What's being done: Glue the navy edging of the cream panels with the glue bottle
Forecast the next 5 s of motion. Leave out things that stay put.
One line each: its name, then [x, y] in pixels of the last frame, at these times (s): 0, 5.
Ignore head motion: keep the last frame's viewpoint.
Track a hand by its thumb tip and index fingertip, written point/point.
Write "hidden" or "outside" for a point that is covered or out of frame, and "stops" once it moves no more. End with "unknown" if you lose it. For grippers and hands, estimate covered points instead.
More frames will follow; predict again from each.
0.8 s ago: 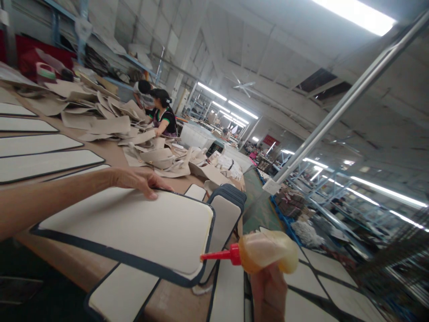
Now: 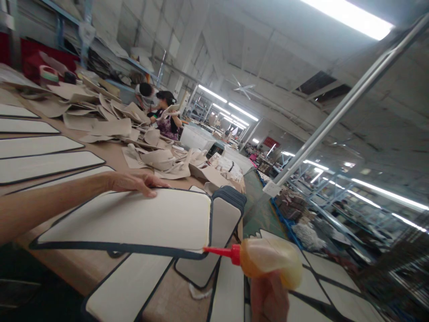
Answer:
cream panel with navy edging: [137, 221] [176, 212]
left hand: [158, 198]/[171, 196] [184, 191]/[186, 185]

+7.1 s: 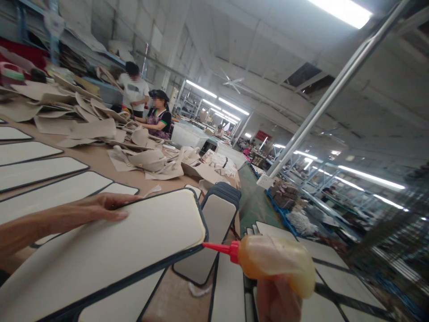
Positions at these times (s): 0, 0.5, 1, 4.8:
glue bottle with red nozzle: [275, 261] [262, 269] [276, 261] outside
cream panel with navy edging: [114, 250] [119, 252] [122, 252] outside
left hand: [135, 211]/[146, 200] [140, 210]/[149, 200] [141, 213]/[150, 200] [178, 273]/[188, 244]
right hand: [282, 263]/[288, 244] [257, 278]/[283, 266] [279, 262]/[303, 250] outside/[278, 321]

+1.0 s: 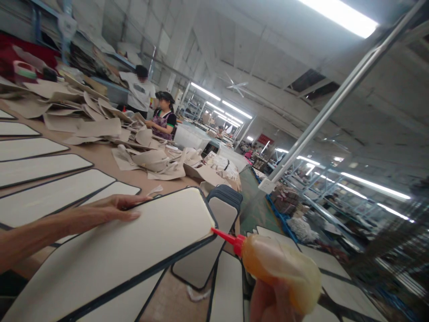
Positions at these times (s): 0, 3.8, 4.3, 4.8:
glue bottle with red nozzle: [279, 268] outside [254, 301] [231, 258]
cream panel with navy edging: [124, 252] outside [153, 312] [126, 287]
left hand: [144, 213]/[153, 201] [179, 276]/[189, 246] [167, 273]/[187, 241] [139, 252]/[166, 229]
right hand: [282, 269]/[307, 258] outside [258, 318]/[269, 301] [229, 271]/[243, 258]

